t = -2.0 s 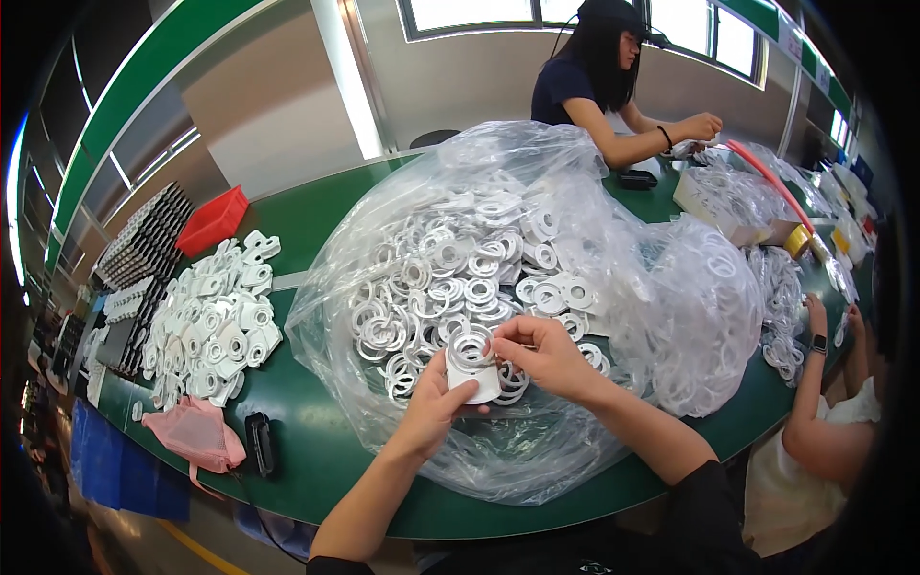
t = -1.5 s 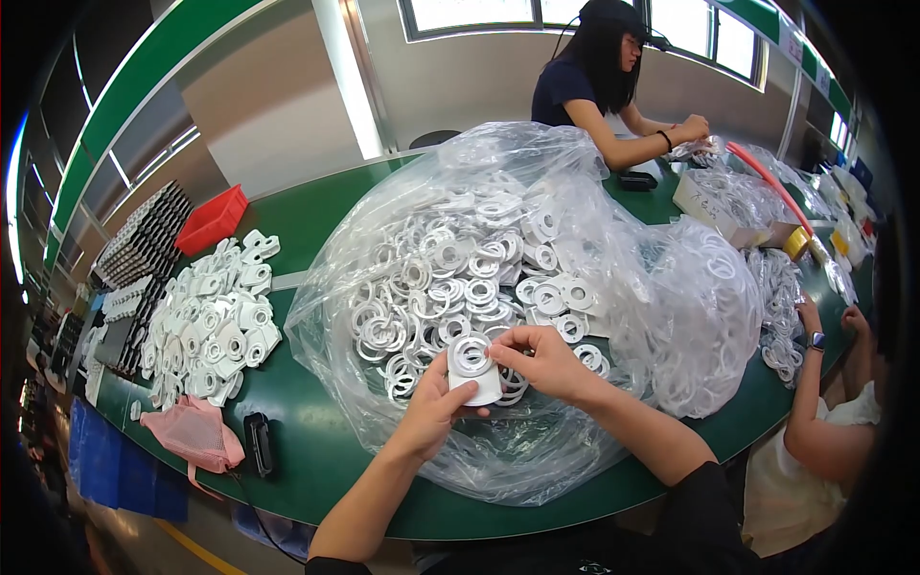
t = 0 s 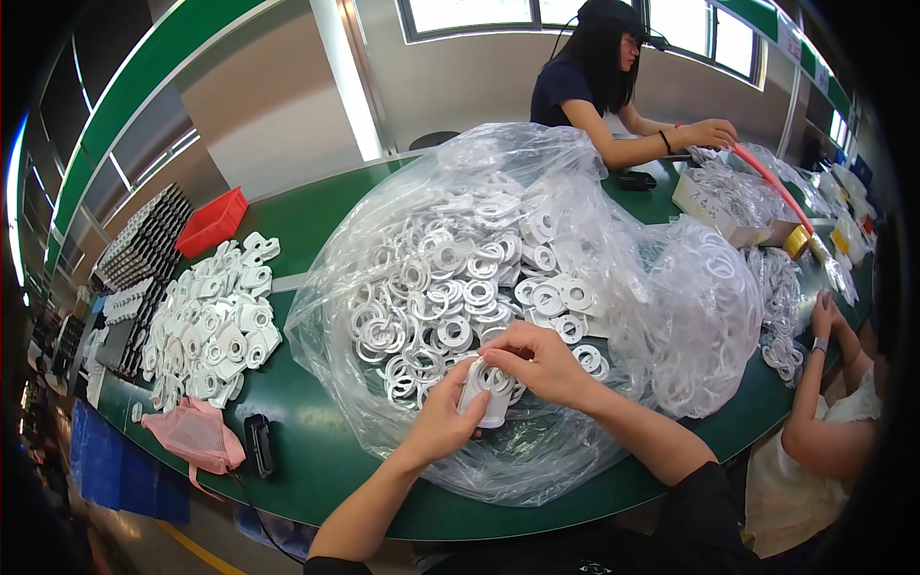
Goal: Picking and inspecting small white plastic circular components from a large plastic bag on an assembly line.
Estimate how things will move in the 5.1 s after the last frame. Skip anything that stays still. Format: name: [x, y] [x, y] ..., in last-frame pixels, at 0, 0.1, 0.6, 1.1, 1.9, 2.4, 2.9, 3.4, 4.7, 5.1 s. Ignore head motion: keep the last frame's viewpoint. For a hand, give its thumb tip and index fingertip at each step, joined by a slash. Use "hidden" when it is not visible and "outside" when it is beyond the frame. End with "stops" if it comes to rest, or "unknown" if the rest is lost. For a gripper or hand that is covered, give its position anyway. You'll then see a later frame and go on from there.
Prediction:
white plastic plate with round hole: [487, 392] [488, 392] [487, 387] [500, 390] [492, 376] [269, 278] hidden hidden hidden hidden
white plastic plate with round hole: hidden hidden hidden hidden hidden [551, 304] [551, 304] [527, 309] [462, 368] [497, 390]
left hand: [488, 394]/[488, 364] [487, 389]/[490, 364] [467, 370]/[475, 376] [477, 374]/[490, 387] [492, 397]/[478, 355] [255, 295]/[260, 280] [430, 271]/[432, 263] [450, 268]/[446, 267] [457, 373]/[470, 346] [498, 400]/[505, 361]
right hand: [493, 358]/[487, 349] [494, 360]/[487, 354] [496, 350]/[491, 354] [498, 367]/[496, 367] [487, 371]/[504, 365] [555, 312]/[553, 297] [573, 318]/[579, 307] [550, 295]/[549, 291] [510, 338]/[507, 329] [502, 366]/[494, 358]

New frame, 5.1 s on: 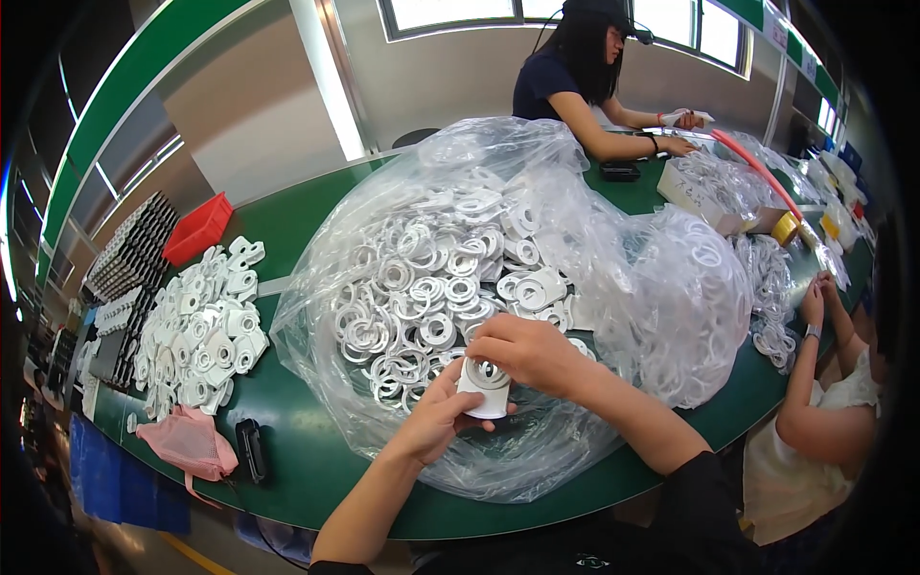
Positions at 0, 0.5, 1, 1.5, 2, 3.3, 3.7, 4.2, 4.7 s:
white plastic plate with round hole: [484, 387] [478, 386] [489, 392] [474, 357] [490, 382] hidden hidden hidden hidden
white plastic plate with round hole: hidden hidden hidden [539, 292] [539, 292] [539, 292] [534, 306] [482, 349] [443, 362]
small white plastic ring: hidden hidden hidden hidden hidden hidden [436, 331] [415, 331] [435, 350]
left hand: [485, 397]/[491, 357] [483, 388]/[483, 357] [481, 384]/[489, 370] [458, 363]/[470, 361] [465, 366]/[469, 374] [221, 291]/[214, 289] [447, 349]/[438, 338] [411, 333]/[410, 324] [416, 346]/[439, 349]
right hand: [488, 362]/[480, 354] [481, 353]/[475, 340] [490, 361]/[488, 359] [481, 335]/[473, 342] [479, 365]/[469, 362] [552, 300]/[531, 270] [547, 298]/[536, 283] [492, 343]/[497, 338] [500, 351]/[497, 342]

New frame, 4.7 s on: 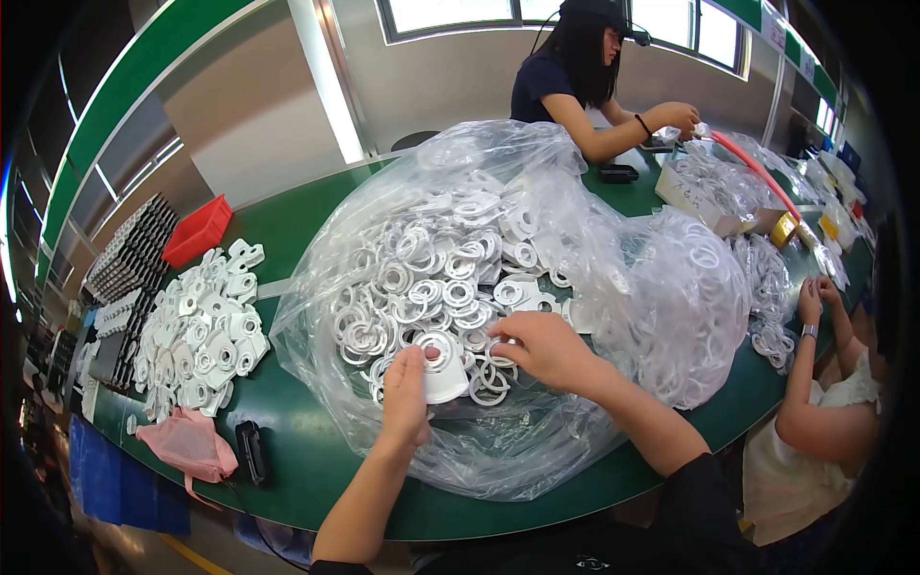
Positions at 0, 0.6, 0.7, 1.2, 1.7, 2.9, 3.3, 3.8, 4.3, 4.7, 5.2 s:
white plastic plate with round hole: [440, 365] [446, 360] [448, 360] [475, 380] [487, 397] [487, 403] [474, 359] [486, 385] [479, 387] [475, 368] [337, 311]
thin white plastic ring: hidden [505, 351] [501, 353] [478, 364] [495, 385] [492, 391] hidden hidden hidden hidden hidden
left hand: [414, 348]/[437, 351] [450, 363]/[446, 341] [456, 368]/[448, 342] [481, 393]/[481, 358] [485, 404]/[495, 369] [473, 378]/[474, 385] [456, 367]/[457, 350] [462, 369]/[468, 383] [457, 367]/[455, 381] [481, 382]/[467, 360] [328, 336]/[327, 308]
right hand: [497, 353]/[495, 345] [518, 353]/[520, 347] [517, 336]/[516, 331] [492, 360]/[483, 352] [481, 383]/[473, 373] [484, 373]/[485, 368] [480, 340]/[470, 341] [478, 363]/[479, 363] [474, 363]/[476, 364] [474, 356]/[487, 358] [526, 314]/[536, 310]

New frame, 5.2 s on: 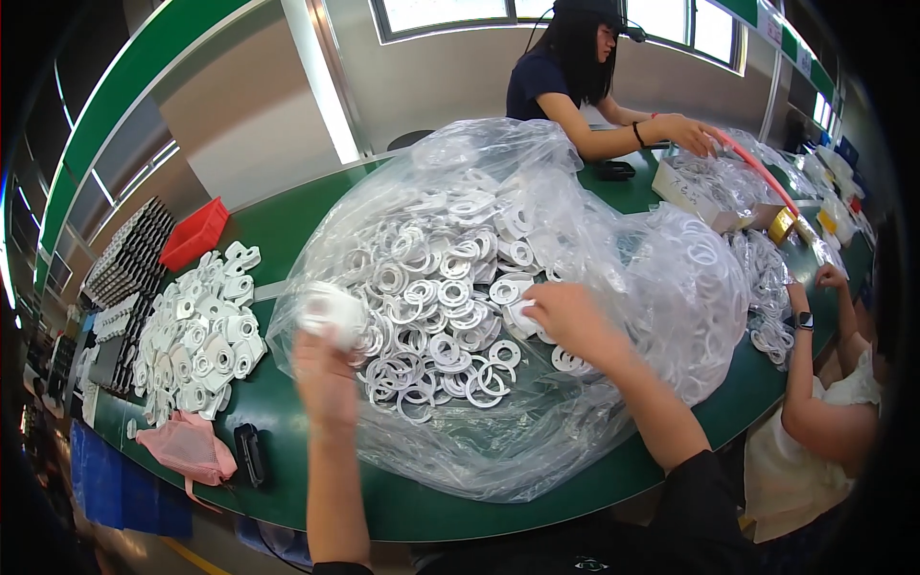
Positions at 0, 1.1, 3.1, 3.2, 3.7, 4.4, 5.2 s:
white plastic plate with round hole: [529, 315] [462, 352] [479, 392] [482, 395] [477, 388] [471, 382] [488, 388]
left hand: [324, 338]/[323, 310] [414, 346]/[423, 349] [474, 398]/[488, 367] [476, 401]/[493, 369] [480, 388]/[487, 367] [452, 367]/[463, 368] [463, 374]/[469, 388]
right hand: [523, 314]/[533, 309] [493, 364]/[484, 355] [496, 373]/[467, 371] [497, 379]/[465, 376] [480, 365]/[469, 353] [477, 350]/[474, 351] [477, 369]/[477, 368]

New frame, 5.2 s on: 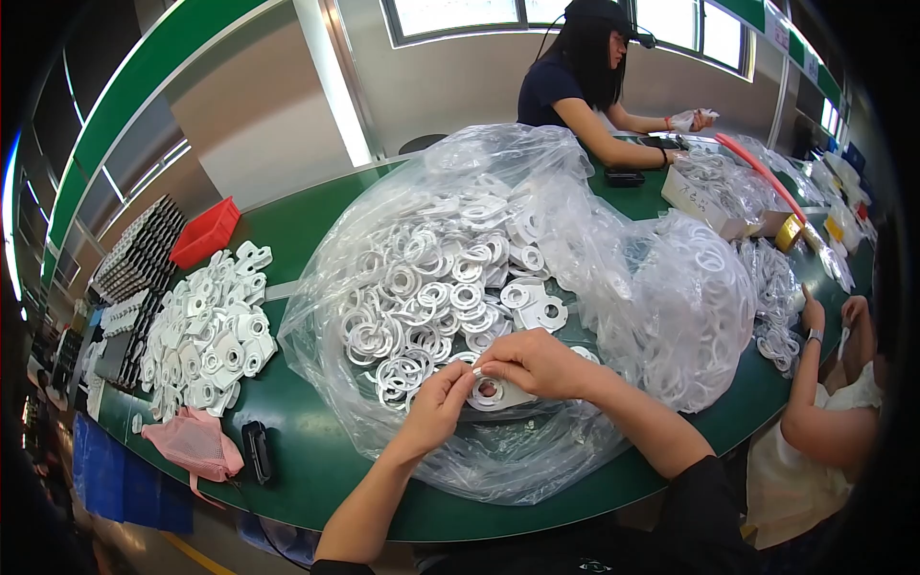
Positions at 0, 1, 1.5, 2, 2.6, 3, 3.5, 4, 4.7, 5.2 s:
white plastic plate with round hole: [497, 390] [476, 358] [478, 359] [472, 365] hidden hidden hidden hidden hidden hidden
white plastic plate with round hole: hidden hidden hidden hidden [523, 294] [526, 304] [506, 308] [417, 355] [454, 374] [445, 367]
small white plastic ring: hidden hidden hidden hidden hidden hidden hidden [465, 386] [463, 365] [442, 352]
thin white plastic ring: hidden hidden hidden hidden [489, 396] [489, 396] [489, 396] [489, 396] [489, 396] [509, 401]
left hand: [473, 375]/[478, 389] [483, 379]/[471, 349] [482, 378]/[474, 351] [469, 378]/[470, 352] [203, 297]/[203, 289] [471, 379]/[463, 362] [424, 353]/[416, 335] [383, 344]/[402, 336] [442, 360]/[457, 353] [441, 361]/[446, 346]
right hand: [488, 371]/[487, 370] [484, 367]/[486, 344] [486, 361]/[489, 345] [497, 359]/[492, 354] [551, 331]/[540, 297] [548, 327]/[540, 310] [530, 298]/[530, 306] [468, 393]/[456, 361] [480, 353]/[469, 344] [506, 391]/[500, 384]

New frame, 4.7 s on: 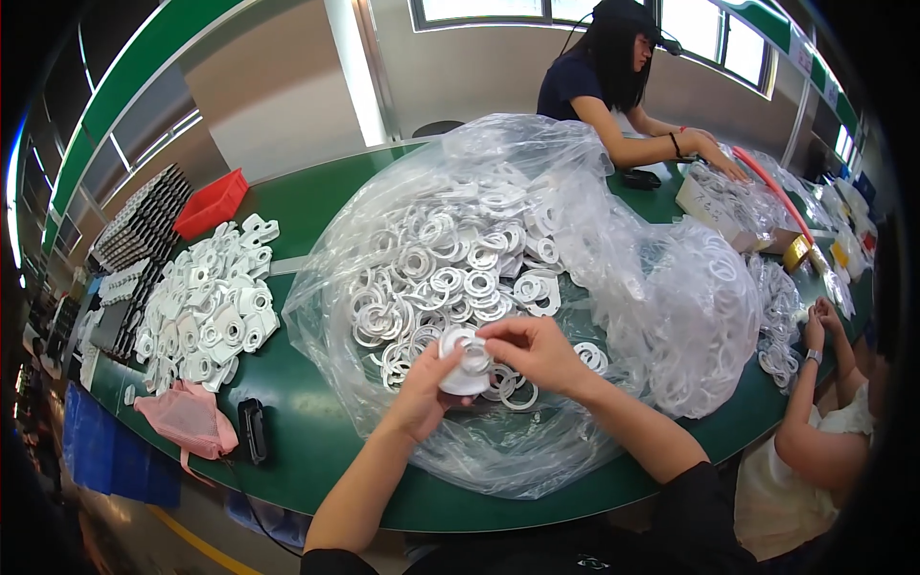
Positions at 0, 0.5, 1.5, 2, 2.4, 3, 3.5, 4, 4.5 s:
white plastic plate with round hole: [463, 362] [453, 354] [489, 385] [491, 396] [476, 353] [498, 376] [499, 383] [494, 355] [348, 280]
small white plastic ring: [473, 354] [452, 338] hidden hidden hidden hidden hidden hidden hidden
thin white plastic ring: [519, 392] [522, 392] [503, 371] [506, 386] hidden hidden hidden hidden hidden
left hand: [452, 347]/[467, 341] [451, 347]/[456, 333] [494, 388]/[499, 359] [484, 376]/[484, 378] [465, 358]/[468, 348] [477, 368]/[486, 374] [471, 362]/[474, 367] [487, 377]/[476, 334] [322, 292]/[332, 296]
right hand: [492, 343]/[481, 333] [513, 382]/[507, 375] [495, 359]/[485, 350] [498, 366]/[500, 363] [498, 330]/[485, 335] [498, 356]/[493, 349] [496, 359]/[497, 356] [494, 337]/[513, 338] [553, 335]/[547, 317]

